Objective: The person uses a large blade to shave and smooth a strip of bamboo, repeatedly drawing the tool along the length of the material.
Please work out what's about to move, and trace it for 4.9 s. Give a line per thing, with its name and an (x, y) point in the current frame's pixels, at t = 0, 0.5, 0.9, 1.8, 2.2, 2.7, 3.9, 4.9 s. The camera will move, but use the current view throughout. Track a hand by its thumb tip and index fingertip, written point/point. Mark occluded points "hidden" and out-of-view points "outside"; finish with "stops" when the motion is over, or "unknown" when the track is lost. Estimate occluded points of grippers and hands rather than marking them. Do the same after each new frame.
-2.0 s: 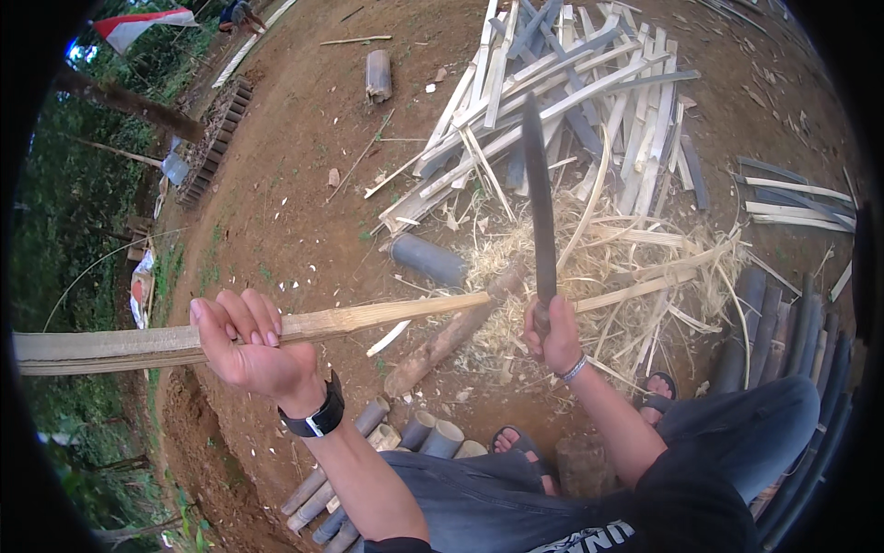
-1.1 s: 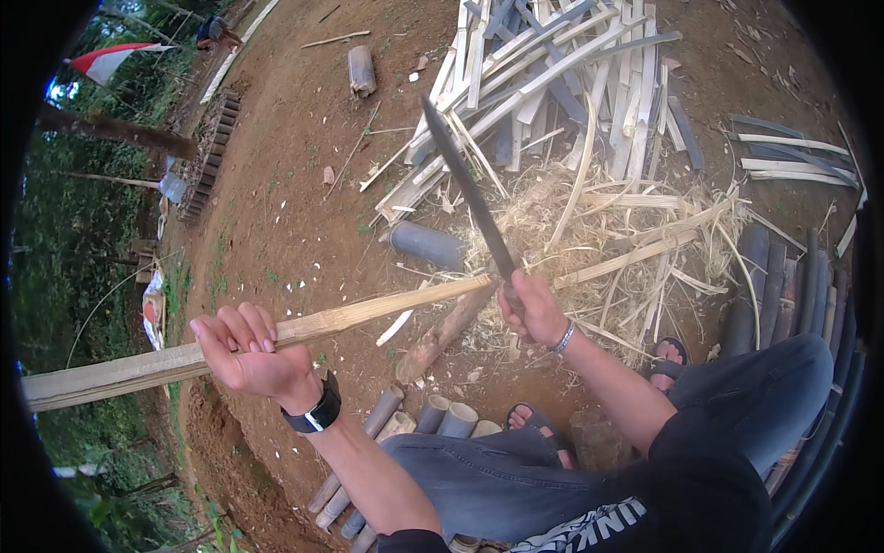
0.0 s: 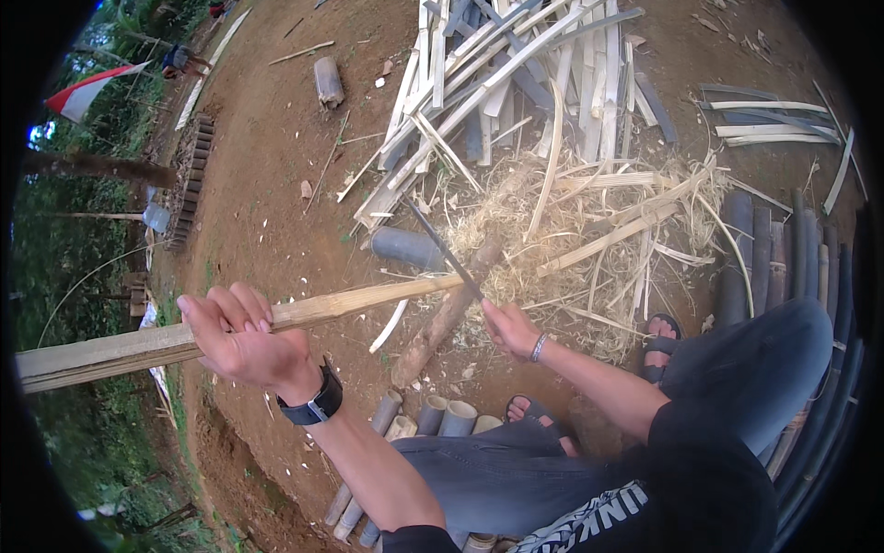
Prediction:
long pale bamboo strip: (304, 312) (300, 317) (299, 319) (302, 322) (303, 316) (303, 321) (300, 317) (293, 337)
dark steel machete: (456, 264) (442, 233) (443, 248) (452, 219) (472, 277) (461, 260) (492, 302) (483, 288)
left hand: (183, 308)/(228, 337) (174, 310)/(220, 338) (169, 315)/(216, 343) (179, 308)/(225, 340) (187, 309)/(231, 343) (188, 310)/(226, 338) (175, 298)/(221, 336) (225, 375)/(260, 339)
right hand: (486, 300)/(499, 340) (484, 287)/(492, 331) (486, 298)/(492, 338) (492, 272)/(501, 313) (489, 308)/(507, 337) (492, 296)/(504, 334) (510, 327)/(528, 353) (504, 314)/(516, 337)

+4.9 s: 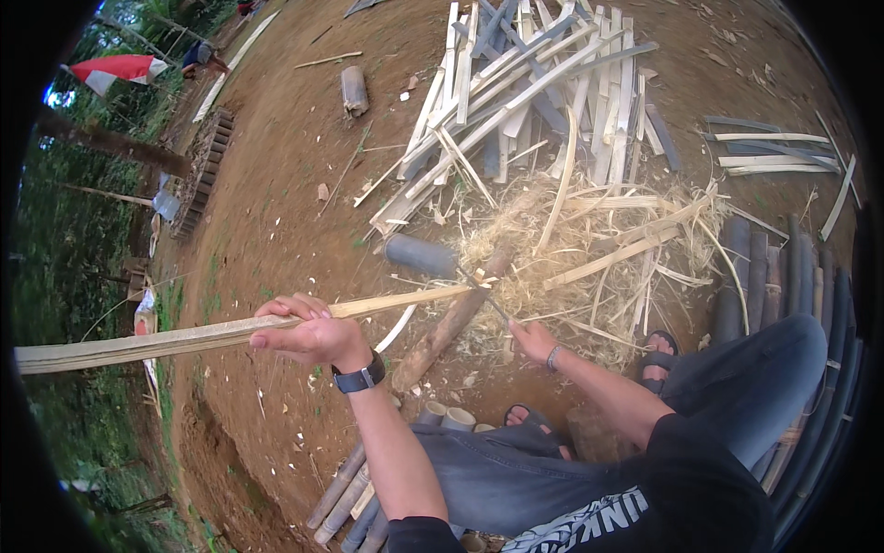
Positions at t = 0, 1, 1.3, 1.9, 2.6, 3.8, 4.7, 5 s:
long pale bamboo strip: (318, 314) (338, 296) (340, 295) (339, 305) (341, 297) (336, 299) (336, 305) (326, 349)
dark steel machete: (490, 299) (489, 294) (486, 277) (467, 264) (484, 302) (494, 307) stops
left hand: (246, 341)/(284, 313) (251, 318)/(298, 300) (252, 321)/(301, 296) (249, 335)/(296, 309) (249, 317)/(300, 289) (247, 322)/(298, 299) (249, 328)/(301, 303) (247, 390)/(286, 358)
right hand: (509, 324)/(519, 348) (510, 328)/(525, 357) (512, 323)/(520, 353) (507, 302)/(514, 339) (508, 330)/(522, 360) (519, 330)/(533, 357) (524, 337)/(544, 360) (514, 332)/(536, 356)

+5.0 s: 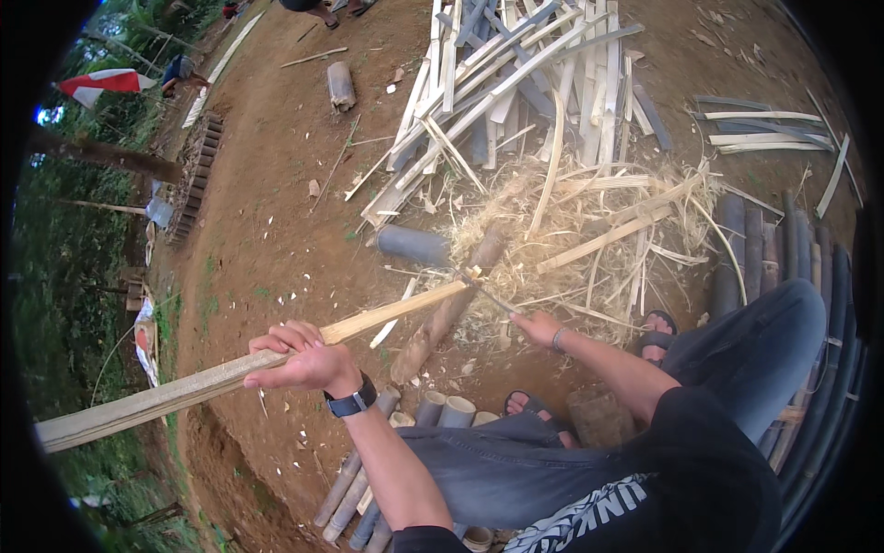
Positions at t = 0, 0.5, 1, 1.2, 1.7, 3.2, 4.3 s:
long pale bamboo strip: (318, 337) (316, 346) (329, 320) (334, 309) (329, 306) (331, 262) (326, 318)
dark steel machete: (493, 296) (489, 292) (480, 292) (475, 297) (485, 290) (461, 253) (470, 282)
left hand: (240, 382)/(279, 348) (250, 392)/(286, 358) (247, 364)/(290, 327) (248, 360)/(292, 321) (247, 350)/(289, 316) (268, 280)/(321, 264) (237, 359)/(280, 327)
right hand: (510, 317)/(534, 340) (504, 311)/(520, 332) (498, 317)/(511, 345) (498, 315)/(510, 343) (496, 315)/(520, 339) (502, 276)/(514, 313) (497, 308)/(516, 340)

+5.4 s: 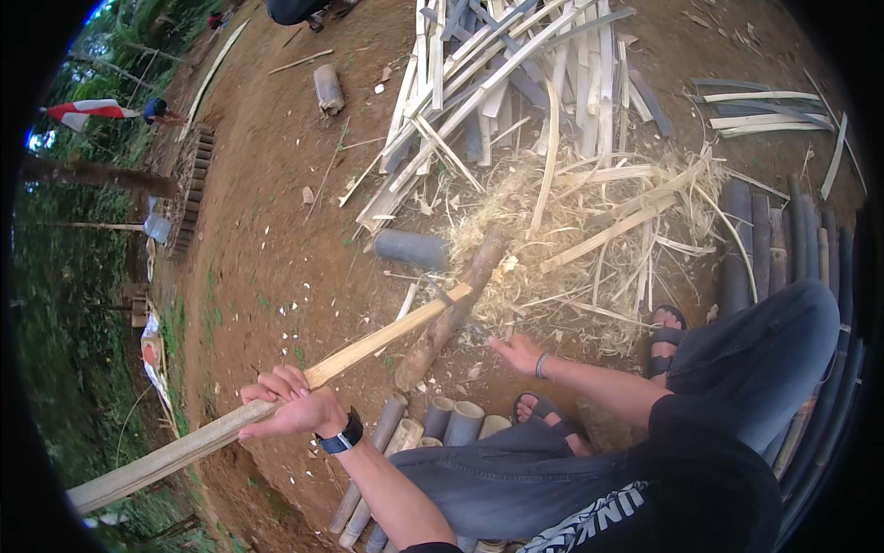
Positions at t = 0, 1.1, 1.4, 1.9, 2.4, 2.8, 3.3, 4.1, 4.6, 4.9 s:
long pale bamboo strip: (311, 379) (322, 362) (320, 363) (319, 359) (305, 339) (307, 350) (292, 352) (297, 349) (315, 357) (315, 362)
dark steel machete: (460, 312) (443, 312) (425, 320) (414, 323) (412, 325) (437, 319) (475, 304) (453, 308) (466, 304) (474, 304)
left hand: (237, 437)/(270, 398) (232, 429)/(270, 386) (230, 429)/(269, 388) (229, 424)/(268, 381) (202, 381)/(234, 356) (211, 390)/(235, 374) (207, 393)/(230, 364) (204, 404)/(236, 363) (220, 422)/(259, 379) (221, 431)/(257, 388)
right hand: (487, 340)/(517, 360) (477, 345)/(502, 368) (467, 352)/(491, 379) (455, 352)/(481, 381) (452, 363)/(488, 384) (460, 367)/(488, 382) (510, 345)/(514, 331) (489, 330)/(491, 364) (493, 331)/(511, 359) (495, 332)/(513, 360)

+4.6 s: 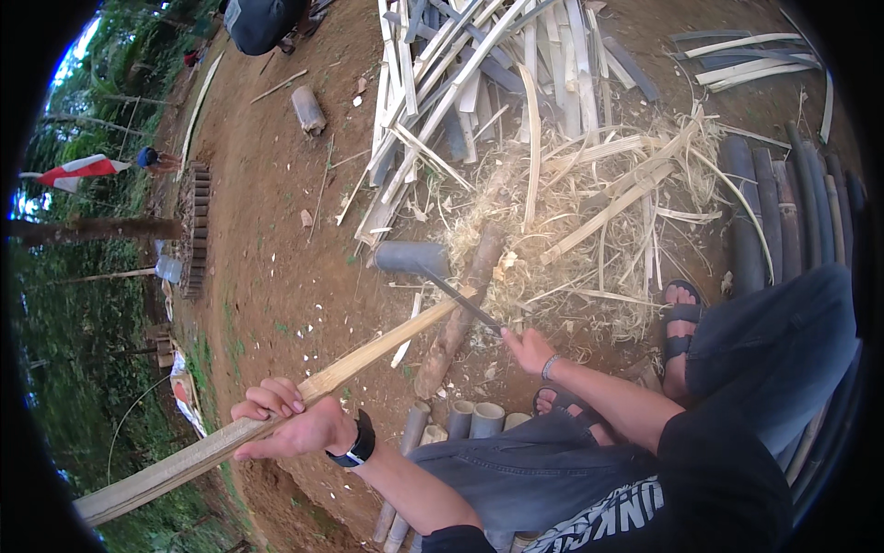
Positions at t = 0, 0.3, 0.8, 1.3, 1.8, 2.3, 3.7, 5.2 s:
long pale bamboo strip: (312, 388) (315, 393) (315, 397) (318, 394) (314, 392) (326, 393) (256, 520) (297, 503)
dark steel machete: (470, 307) (479, 306) (467, 318) (467, 312) (474, 312) (441, 322) (389, 395) (427, 365)
left hand: (232, 458)/(263, 416) (236, 465)/(264, 423) (237, 470)/(265, 428) (236, 468)/(265, 425) (230, 456)/(268, 429) (240, 434)/(282, 433) unknown
right hand: (500, 331)/(523, 356) (503, 331)/(525, 357) (493, 339)/(519, 361) (496, 338)/(523, 363) (492, 334)/(520, 360) (474, 352)/(500, 381) (451, 426)/(490, 434) (474, 401)/(507, 421)

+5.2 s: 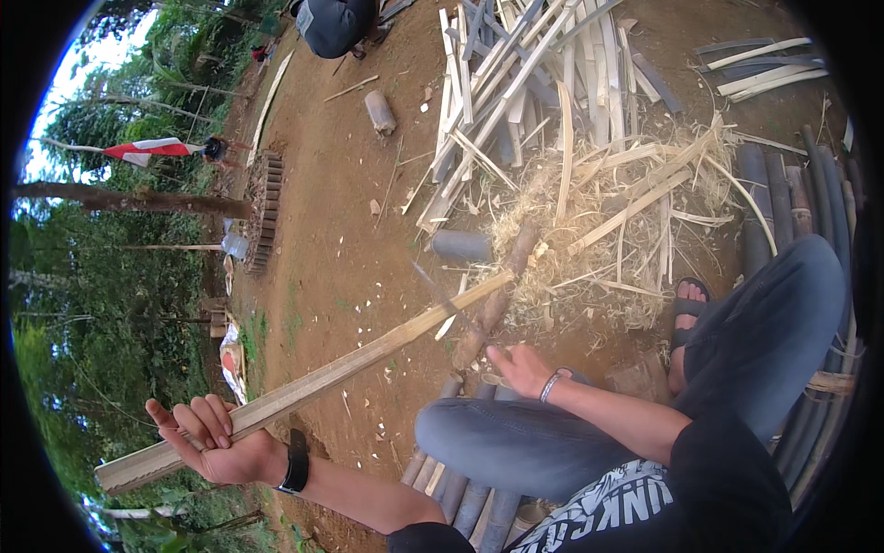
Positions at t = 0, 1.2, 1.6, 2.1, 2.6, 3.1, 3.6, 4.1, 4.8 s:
long pale bamboo strip: (336, 371) (349, 367) (347, 372) (352, 373) (350, 378) (357, 377) (372, 375) (379, 367) (384, 372)
dark steel machete: (457, 317) (432, 325) (420, 326) (421, 325) (460, 312) (437, 322) (480, 301) (456, 314) (454, 319)
left hand: (161, 429)/(146, 395) (164, 439)/(150, 404) (165, 450)/(147, 407) (169, 459)/(148, 413) (168, 459)/(149, 415) (174, 467)/(154, 428) (180, 479)/(160, 442) (181, 480)/(172, 450) (189, 483)/(176, 452)
right hand: (490, 349)/(518, 377) (471, 357)/(504, 381) (470, 354)/(506, 378) (471, 355)/(504, 377) (493, 346)/(521, 370) (489, 353)/(519, 371) (501, 335)/(529, 363) (498, 334)/(525, 359) (497, 338)/(523, 358)

